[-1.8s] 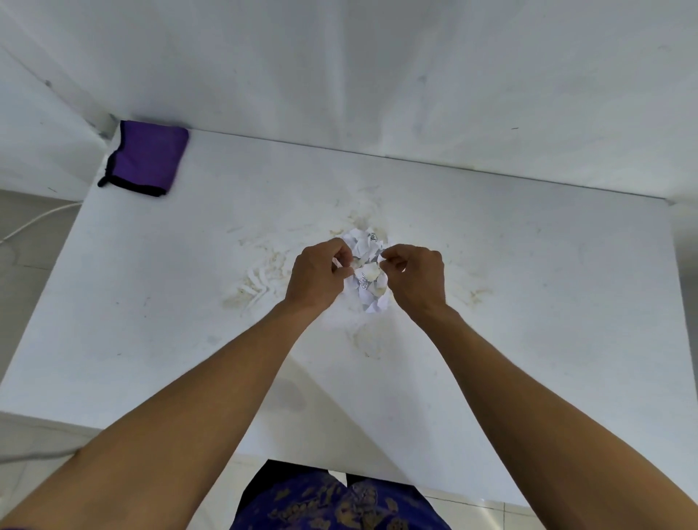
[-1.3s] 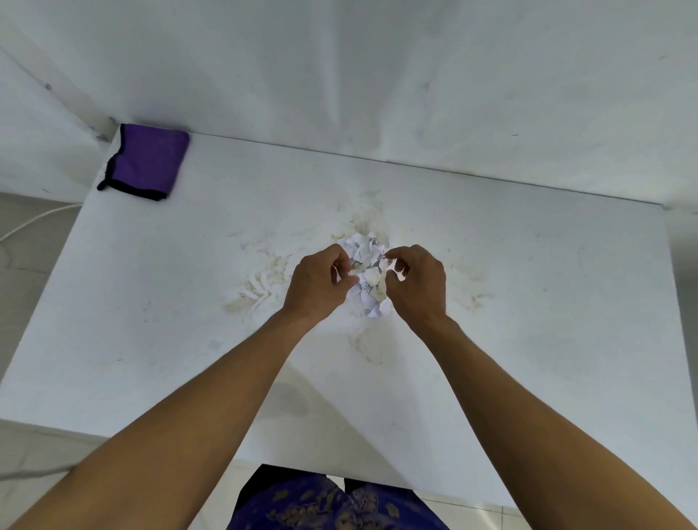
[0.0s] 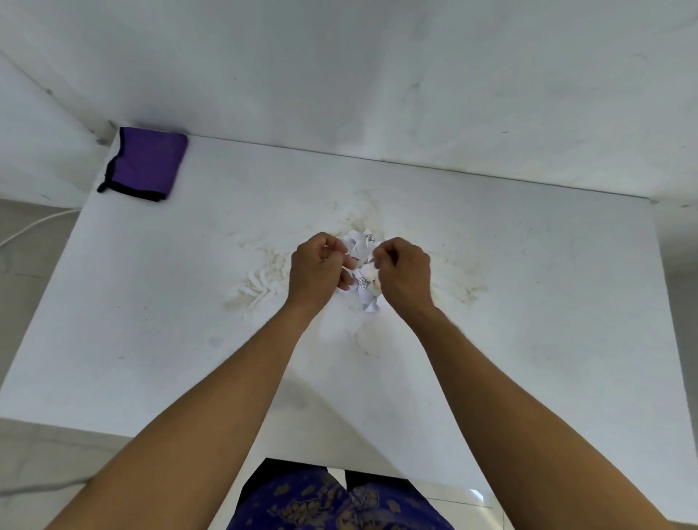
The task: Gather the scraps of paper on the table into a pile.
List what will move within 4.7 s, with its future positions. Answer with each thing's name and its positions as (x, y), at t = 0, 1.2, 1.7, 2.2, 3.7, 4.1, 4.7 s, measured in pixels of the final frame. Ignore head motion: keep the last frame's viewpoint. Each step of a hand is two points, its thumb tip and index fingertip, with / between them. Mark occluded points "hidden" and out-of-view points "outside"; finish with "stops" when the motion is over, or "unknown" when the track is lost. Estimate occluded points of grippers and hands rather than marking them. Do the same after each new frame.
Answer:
white paper scraps: (363, 270) (352, 268) (357, 278) (344, 262) (340, 284) (330, 281) (327, 281)
left hand: (333, 262)/(342, 257) (331, 276)/(330, 262) (319, 271)/(329, 272) (337, 268)/(352, 270) (323, 266)/(326, 265) (327, 251)/(349, 266) (329, 262)/(332, 273)
right hand: (385, 258)/(376, 262) (367, 281)/(371, 244) (383, 269)/(381, 275) (344, 290)/(334, 299) (361, 258)/(348, 249) (343, 285)/(332, 293) (332, 297)/(324, 290)

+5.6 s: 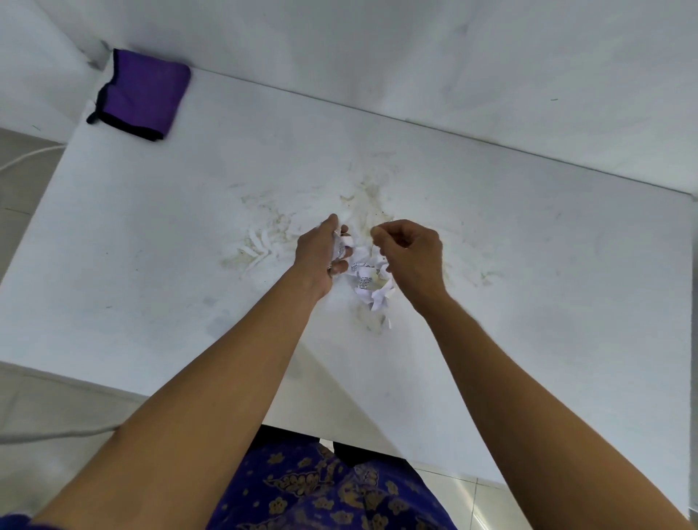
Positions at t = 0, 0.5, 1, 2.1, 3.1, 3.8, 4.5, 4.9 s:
white paper scraps: (358, 266) (365, 261) (356, 258) (334, 269) (339, 267) (289, 288) (280, 305) (280, 310)
left hand: (339, 223)/(346, 234) (371, 218)/(370, 235) (345, 227)/(351, 218) (322, 247)/(332, 255) (336, 240)/(340, 251) (285, 268)/(290, 274) (276, 285)/(279, 291) (280, 285)/(283, 295)
right hand: (377, 231)/(374, 236) (378, 235)/(374, 242) (397, 245)/(401, 213) (358, 259)/(361, 269) (336, 275)/(335, 258) (354, 300)/(356, 264) (387, 340)/(378, 271) (354, 328)/(313, 293)

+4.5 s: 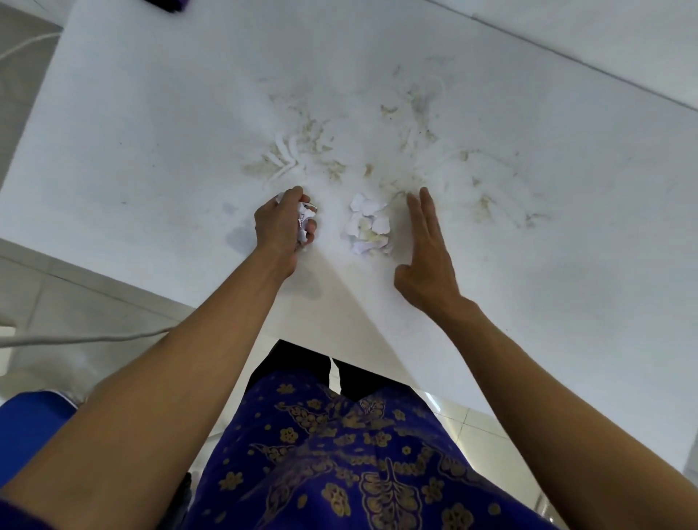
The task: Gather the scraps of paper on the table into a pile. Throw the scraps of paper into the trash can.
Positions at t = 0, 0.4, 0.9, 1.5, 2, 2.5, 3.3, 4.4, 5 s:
white paper scraps: (305, 221) (306, 225) (304, 226) (322, 227) (331, 243) (331, 236) (374, 237) (692, 487) outside
left hand: (303, 198)/(306, 205) (307, 198)/(310, 209) (306, 199)/(309, 210) (322, 203)/(325, 211) (334, 221)/(337, 232) (332, 216)/(337, 226) (381, 220)/(384, 235) outside outside
right hand: (415, 271)/(417, 195) (382, 254)/(342, 212) (388, 247)/(381, 247) (435, 223)/(427, 220) (404, 262)/(400, 265) (425, 269)/(412, 272) (455, 261)/(452, 276) outside outside

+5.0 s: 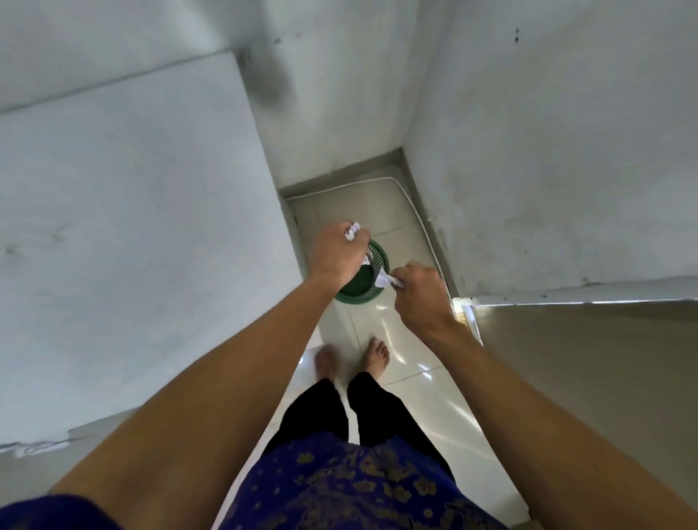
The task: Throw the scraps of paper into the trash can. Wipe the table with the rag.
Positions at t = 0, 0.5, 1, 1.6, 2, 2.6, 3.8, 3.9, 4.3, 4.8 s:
white paper scraps: (366, 257) (377, 264) (359, 272) (358, 271) (361, 272) (361, 272) (361, 272) (361, 272) hidden hidden
left hand: (361, 231)/(358, 253) (363, 253)/(367, 263) (350, 253)/(348, 260) (339, 339)/(336, 331) (338, 333)/(334, 324) (351, 265)/(344, 260) (383, 265)/(375, 243) (361, 273)/(350, 248) (166, 350)/(144, 316) outside
right hand: (409, 289)/(400, 292) (399, 276)/(396, 278) (364, 277)/(366, 272) (360, 271)/(364, 269) (359, 281)/(363, 275) (362, 275)/(365, 276) (403, 273)/(404, 240) (391, 281)/(388, 243) (239, 337)/(223, 289) outside

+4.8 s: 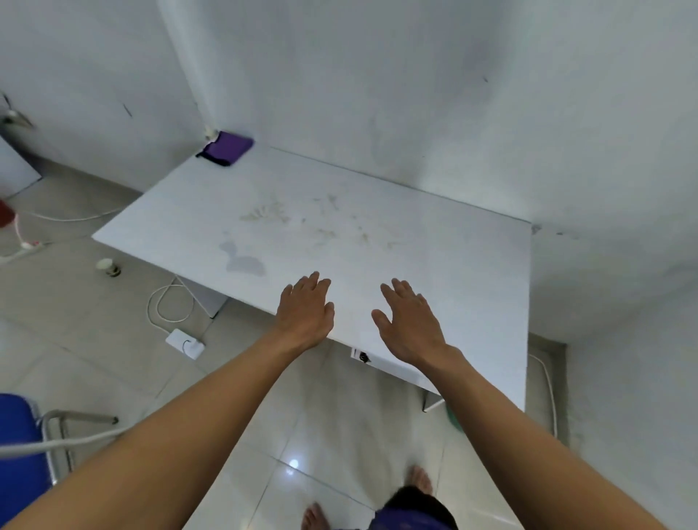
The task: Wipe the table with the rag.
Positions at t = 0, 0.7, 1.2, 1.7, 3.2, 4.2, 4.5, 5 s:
purple rag with black trim: (227, 149) (227, 149) (227, 149) (227, 149) (259, 194) (269, 183) (318, 183) (262, 186)
left hand: (329, 301)/(325, 277) (204, 218)/(205, 204) (176, 173)/(177, 164) (207, 153)/(209, 144) (239, 178)/(243, 166) (236, 173)/(242, 163) (236, 173)/(242, 163) (228, 168)/(235, 162)
right hand: (378, 307)/(385, 281) (245, 222)/(257, 208) (202, 178)/(215, 168) (215, 173)/(226, 164) (233, 181)/(245, 172) (254, 176)/(259, 163) (297, 174)/(307, 164) (244, 180)/(246, 169)

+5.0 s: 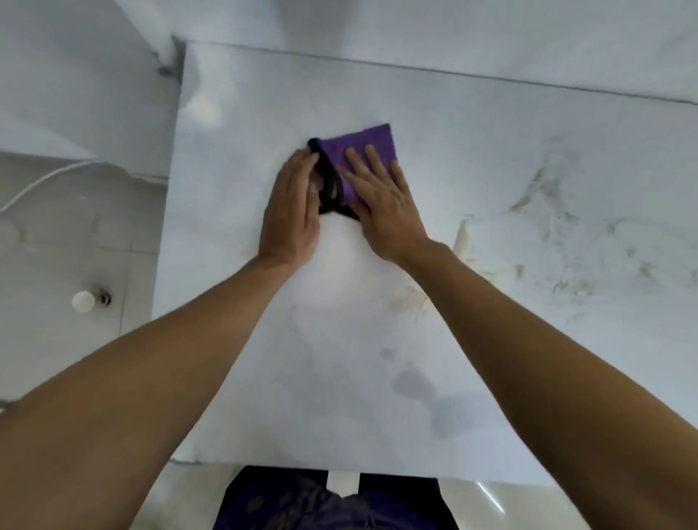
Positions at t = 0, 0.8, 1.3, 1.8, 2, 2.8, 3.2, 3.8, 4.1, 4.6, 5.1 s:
purple rag with black trim: (356, 169) (257, 201) (224, 340) (230, 315) (237, 398) (378, 324) (331, 314) (399, 271) (506, 258) (451, 206) (439, 202)
left hand: (306, 183)/(309, 154) (144, 311)/(147, 286) (151, 392)/(138, 364) (140, 399)/(159, 365) (144, 388)/(156, 360) (305, 370)/(302, 330) (309, 277)/(308, 241) (380, 217)/(393, 184) (378, 209)/(388, 179) (376, 209)/(382, 175) (415, 182)/(414, 151)
right hand: (352, 199)/(339, 165) (252, 237)/(237, 207) (234, 385)/(201, 375) (196, 391)/(196, 352) (234, 469)/(202, 442) (376, 375)/(371, 340) (306, 356)/(311, 320) (380, 298)/(397, 261) (487, 276)/(500, 243) (442, 235)/(451, 195) (429, 229)/(442, 191)

